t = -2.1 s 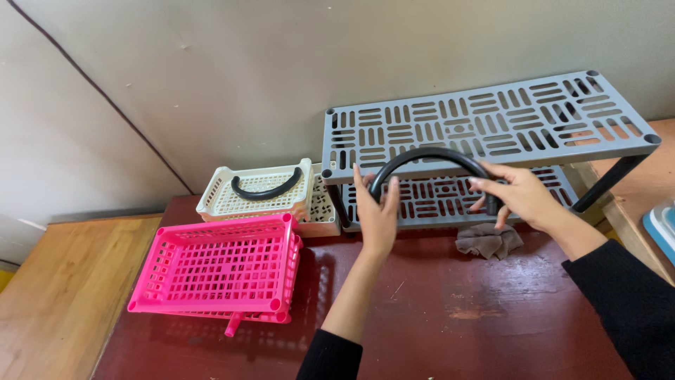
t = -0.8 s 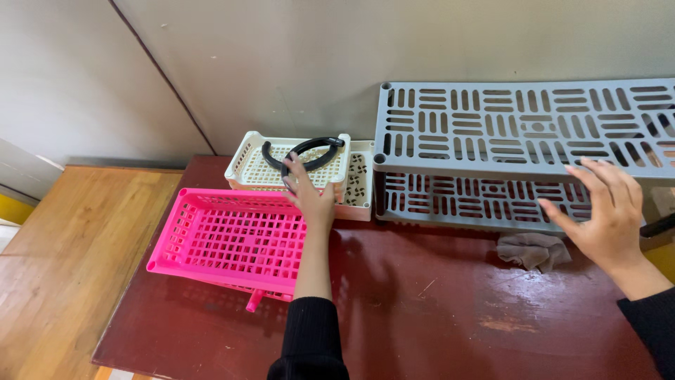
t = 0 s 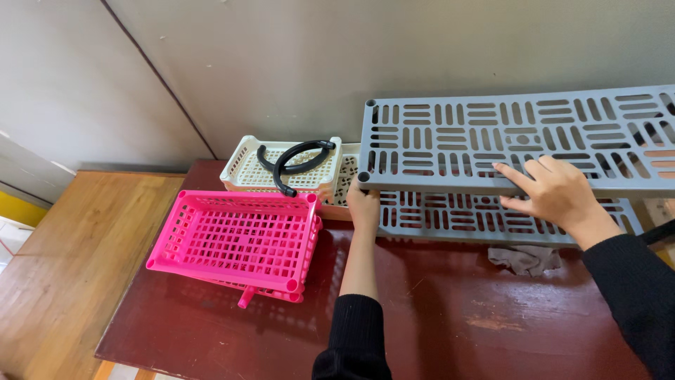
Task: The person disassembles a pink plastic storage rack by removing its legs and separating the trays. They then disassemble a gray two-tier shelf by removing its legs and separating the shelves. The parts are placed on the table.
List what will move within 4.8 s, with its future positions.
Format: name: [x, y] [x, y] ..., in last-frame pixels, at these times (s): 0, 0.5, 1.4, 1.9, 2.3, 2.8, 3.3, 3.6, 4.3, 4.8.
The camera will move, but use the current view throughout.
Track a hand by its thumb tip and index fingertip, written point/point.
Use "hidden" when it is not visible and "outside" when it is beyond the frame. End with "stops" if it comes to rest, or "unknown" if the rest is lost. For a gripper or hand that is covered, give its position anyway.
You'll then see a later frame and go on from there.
gray slotted shelf panel: [523, 139] [543, 124] [520, 148] [531, 118] [524, 130] [517, 229] [489, 321] [480, 316] [484, 314] [478, 314]
black straight tube: hidden hidden [530, 287] [530, 287] [530, 287] [530, 287] [530, 287] [530, 287] [530, 287] [551, 271]
black straight tube: [366, 194] [365, 191] [368, 202] [370, 209] stops
left hand: [377, 179]/[375, 176] [375, 179]/[373, 186] [367, 182]/[364, 175] [375, 184]/[363, 167] [347, 182]/[342, 166] [327, 227]/[336, 225] [341, 289]/[349, 287] [342, 287]/[348, 288] [380, 279]/[374, 263] [408, 277]/[401, 260]
right hand: [504, 197]/[497, 163] [526, 177]/[534, 144] outside/[662, 189] [660, 170]/outside [654, 189]/outside [621, 302]/[659, 272] outside/[611, 378] outside/[569, 372] [607, 297]/[606, 284] [585, 270]/[574, 262]

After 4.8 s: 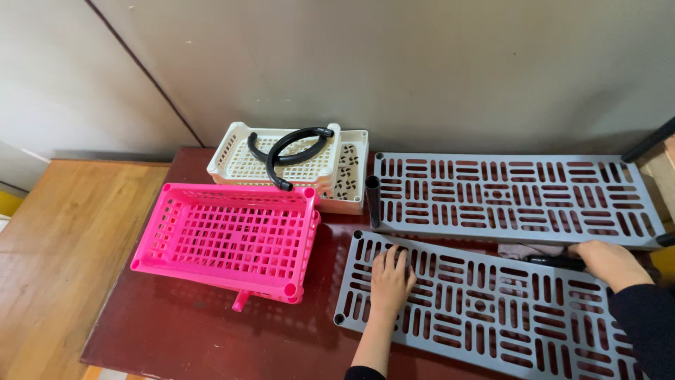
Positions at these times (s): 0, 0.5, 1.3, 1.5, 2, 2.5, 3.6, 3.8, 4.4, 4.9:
black straight tube: [564, 263] [594, 257] [431, 293] [405, 285] [289, 230] [224, 166] [255, 137] stops
black straight tube: [373, 201] [373, 201] [373, 201] [373, 201] [373, 201] [373, 201] [375, 195] [374, 197] [363, 174] [303, 163]
left hand: [409, 269]/[403, 251] [411, 269]/[404, 249] [420, 291]/[424, 273] [396, 276]/[398, 260] [270, 214]/[274, 198] [193, 175]/[202, 174] [317, 194]/[306, 171] [325, 200]/[317, 175] [326, 201]/[315, 172] [309, 182]/[302, 150]
right hand: [585, 260]/[574, 252] [589, 265]/[587, 245] [459, 292]/[452, 268] [463, 278]/[472, 254] [402, 239]/[414, 203] [398, 233]/[419, 205] [370, 184]/[394, 177] [371, 185]/[389, 175] [358, 164]/[382, 159] [311, 186]/[315, 163]

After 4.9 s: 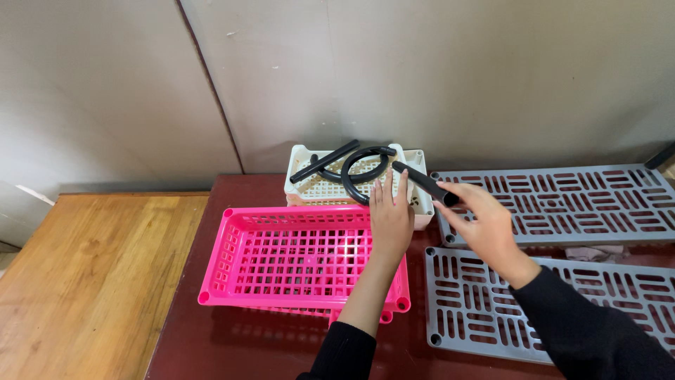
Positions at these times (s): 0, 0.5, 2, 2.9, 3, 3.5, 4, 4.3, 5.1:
black straight tube: [424, 183] [396, 193] [377, 188] stops
black straight tube: outside outside outside outside outside outside outside [581, 227] [371, 171]
left hand: [405, 203]/[405, 172] [403, 213]/[397, 190] [511, 256]/[516, 237] [513, 250]/[510, 233] [513, 250]/[510, 233] [514, 250]/[511, 234] [555, 252]/[537, 215] [552, 241]/[544, 223] [448, 206]/[439, 183]
right hand: [442, 204]/[448, 182] [416, 229]/[418, 197] [622, 273]/[624, 262] outside outside outside outside outside/[663, 200] outside/[660, 224]

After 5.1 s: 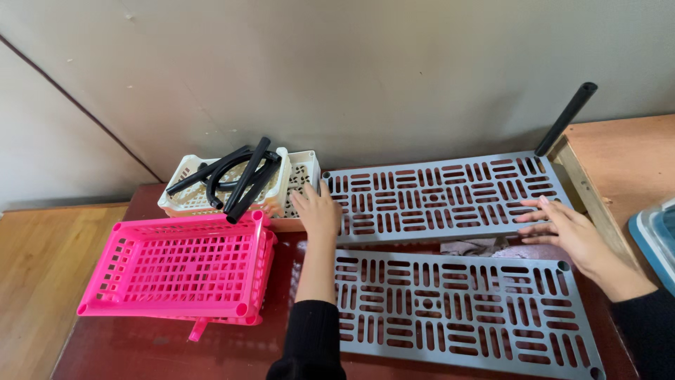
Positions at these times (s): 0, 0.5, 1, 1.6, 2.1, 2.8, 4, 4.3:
gray slotted shelf panel: [433, 197] [431, 201] [437, 214] stops
black straight tube: [565, 119] [565, 119] [565, 119] [574, 139] [579, 101] [374, 219] [225, 186] [225, 186]
left hand: [332, 203]/[320, 181] [413, 233]/[409, 213] [419, 241]/[415, 223] [449, 239]/[436, 210] [450, 237]/[436, 209] [374, 230]/[370, 209] [312, 268]/[288, 273] [305, 275]/[298, 285]
right hand: [543, 202]/[523, 206] [517, 218]/[521, 200] [535, 206]/[556, 209] [575, 133]/[577, 141] [576, 112]/[571, 113] [425, 255]/[422, 218] [549, 268]/[577, 275] [561, 271]/[575, 289]

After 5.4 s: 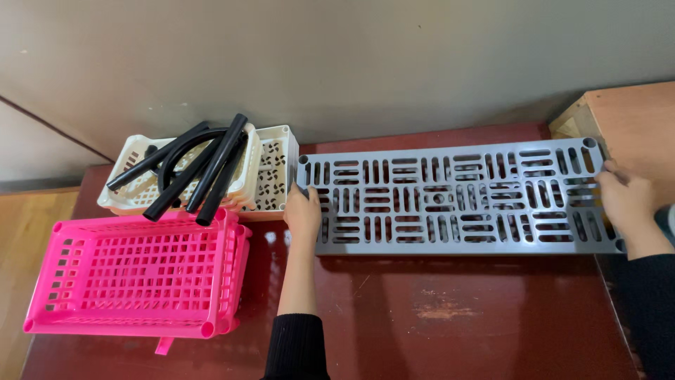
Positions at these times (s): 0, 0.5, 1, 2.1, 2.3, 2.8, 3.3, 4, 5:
gray slotted shelf panel: [439, 198] [439, 199] [439, 199] [439, 202] [436, 199] [431, 159] stops
gray cloth: hidden hidden hidden hidden hidden [475, 233] [459, 243] [425, 284] [348, 288]
left hand: [310, 185]/[295, 183] [315, 187]/[294, 179] [319, 189]/[294, 177] [386, 271]/[402, 263] [363, 259]/[397, 263] [354, 216]/[375, 200] [371, 234]/[373, 205] [424, 303]/[424, 274] [338, 293]/[337, 278]
right hand: [604, 175]/[607, 167] [587, 181]/[599, 176] [583, 181]/[601, 177] [516, 280]/[525, 231] [504, 272]/[492, 246] [510, 214]/[520, 204] [464, 250]/[482, 244] [442, 288]/[445, 274] [392, 261]/[394, 264]

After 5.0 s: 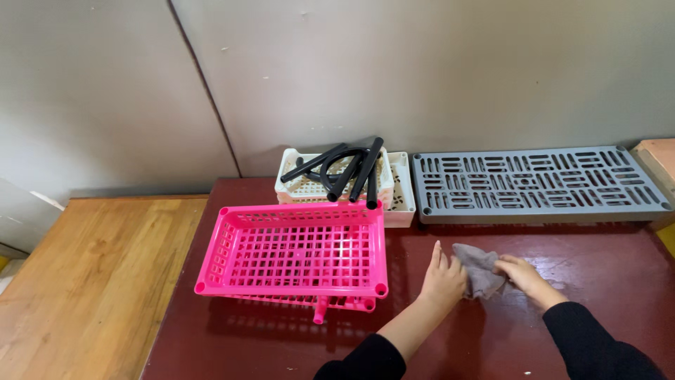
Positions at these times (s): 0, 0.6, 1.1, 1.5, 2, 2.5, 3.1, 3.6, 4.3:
gray cloth: [478, 270] [438, 269] [436, 277] stops
pink plastic basket trays: [297, 254] [297, 254] [299, 257] [299, 257] [290, 257] [275, 257] [262, 258] stops
left hand: [459, 280]/[456, 268] [420, 280]/[412, 251] [368, 298]/[347, 269] [278, 283]/[239, 280] [263, 284]/[226, 292] [333, 274]/[314, 254] [356, 265]/[346, 247] [320, 216]/[296, 200] [284, 187]/[295, 199]
right hand: [494, 261]/[490, 267] [457, 259]/[456, 271] [383, 264]/[384, 263] [378, 268]/[376, 269] [387, 267]/[371, 277] [377, 273]/[364, 281] [386, 256]/[389, 247] [412, 203]/[407, 201] [401, 190]/[393, 203]

